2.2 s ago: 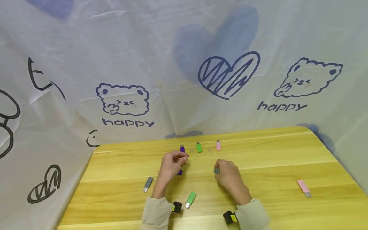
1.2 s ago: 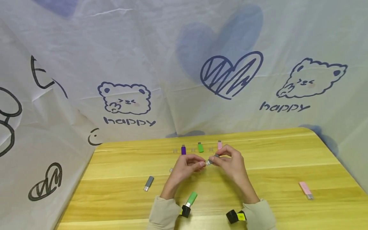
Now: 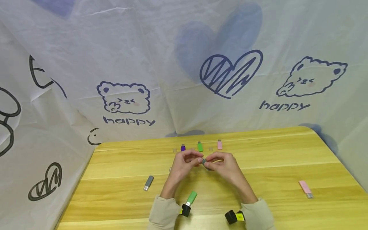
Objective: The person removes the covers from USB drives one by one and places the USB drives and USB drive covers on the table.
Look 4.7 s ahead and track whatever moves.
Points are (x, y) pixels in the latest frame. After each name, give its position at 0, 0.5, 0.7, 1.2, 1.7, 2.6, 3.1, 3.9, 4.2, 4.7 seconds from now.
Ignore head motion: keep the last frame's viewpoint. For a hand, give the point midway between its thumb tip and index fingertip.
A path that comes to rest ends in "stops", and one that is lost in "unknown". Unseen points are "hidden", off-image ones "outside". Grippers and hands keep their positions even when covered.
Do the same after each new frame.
gray USB drive: (205, 162) (204, 162) (203, 162) (203, 165) (221, 155) (237, 142) stops
clear USB cover: (202, 159) (202, 159) (201, 159) (189, 152) (191, 152) (192, 153) (193, 155) (212, 157) (224, 149) (231, 147)
left hand: (200, 155) (199, 155) (199, 155) (188, 149) (189, 151) (190, 153) (191, 154) (209, 155) (220, 146) (228, 144)
right hand: (203, 160) (202, 160) (201, 160) (202, 162) (217, 150) (233, 139) (234, 140) (247, 147) (258, 148) (270, 154)

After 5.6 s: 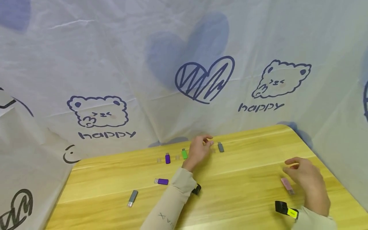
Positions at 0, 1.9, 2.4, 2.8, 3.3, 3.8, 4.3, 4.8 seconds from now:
pink USB drive: (287, 185) (283, 177) (275, 166) (261, 159) (242, 156) (223, 159) (210, 159) (199, 161)
clear USB cover: (292, 192) hidden (275, 174) (259, 167) (238, 162) (219, 160) (206, 159) (195, 161)
left hand: (210, 138) (163, 149) (166, 149) (174, 152) (183, 156) (186, 156) (185, 156) (190, 158)

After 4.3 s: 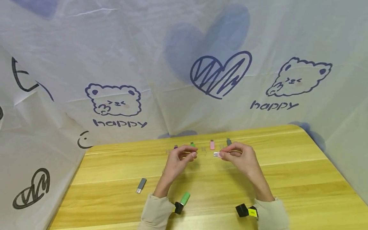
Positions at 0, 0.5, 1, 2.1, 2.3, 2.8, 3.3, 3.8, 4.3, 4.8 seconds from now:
pink USB drive: (220, 154) (209, 155) (207, 157) (205, 159) (207, 160) (209, 162) (211, 164) (223, 154) (235, 156) (235, 159)
clear USB cover: (216, 154) (204, 155) (203, 156) (202, 156) (204, 156) (206, 157) (205, 154) (191, 148) (196, 151) (200, 155)
left hand: (195, 150) (199, 152) (201, 153) (201, 152) (202, 152) (204, 153) (200, 150) (190, 146) (195, 150) (198, 153)
right hand: (218, 151) (208, 152) (205, 153) (203, 157) (204, 157) (206, 158) (209, 160) (220, 150) (232, 150) (231, 154)

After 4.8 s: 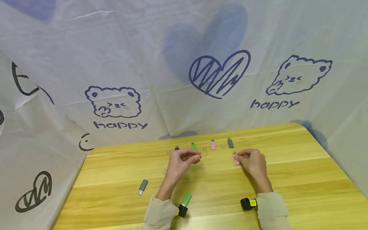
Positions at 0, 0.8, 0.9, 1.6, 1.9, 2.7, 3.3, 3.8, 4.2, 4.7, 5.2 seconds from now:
clear USB cover: (201, 155) (212, 162) (214, 161) (229, 159) stops
left hand: (198, 154) (209, 159) (211, 159) (226, 155) (227, 157) (218, 149) (176, 144) (161, 145) (157, 146) stops
right hand: (232, 154) (235, 154) (238, 151) (266, 152) (265, 152) (261, 151) (238, 146) (205, 158) (186, 180) (182, 199) (183, 201)

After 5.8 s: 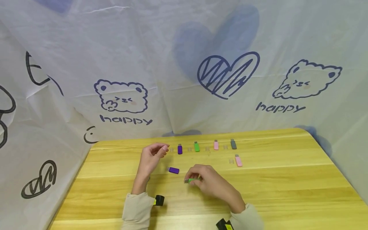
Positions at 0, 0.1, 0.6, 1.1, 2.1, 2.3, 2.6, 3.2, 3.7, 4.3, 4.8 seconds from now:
green USB drive: (190, 181) (192, 176) (198, 163) (199, 162) (198, 161) (197, 162) (197, 162) (208, 156) (218, 159) (217, 161) (218, 163)
clear USB cover: (186, 181) (188, 176) (194, 160) (195, 158) (194, 157) (194, 157) (194, 157) (179, 148) (181, 150) (183, 151) (190, 154)
left hand: (167, 145) (170, 145) (184, 150) (194, 155) (193, 154) (193, 154) (192, 154) (177, 148) (179, 149) (181, 151) (188, 154)
right hand: (187, 179) (188, 174) (196, 160) (196, 159) (195, 159) (195, 159) (195, 159) (206, 154) (215, 155) (215, 158) (217, 159)

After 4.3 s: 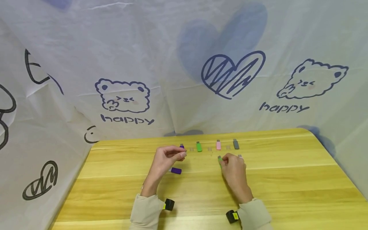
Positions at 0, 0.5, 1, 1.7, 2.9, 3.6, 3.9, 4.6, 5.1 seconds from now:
clear USB cover: (186, 152) (193, 154) (202, 160) (214, 164) stops
left hand: (184, 151) (191, 154) (201, 157) (213, 159) (202, 146) (167, 138) (161, 139) (158, 141) (159, 142)
right hand: (218, 158) (220, 159) (230, 150) (256, 148) (241, 148) (202, 153) (184, 157) (173, 165) (176, 168)

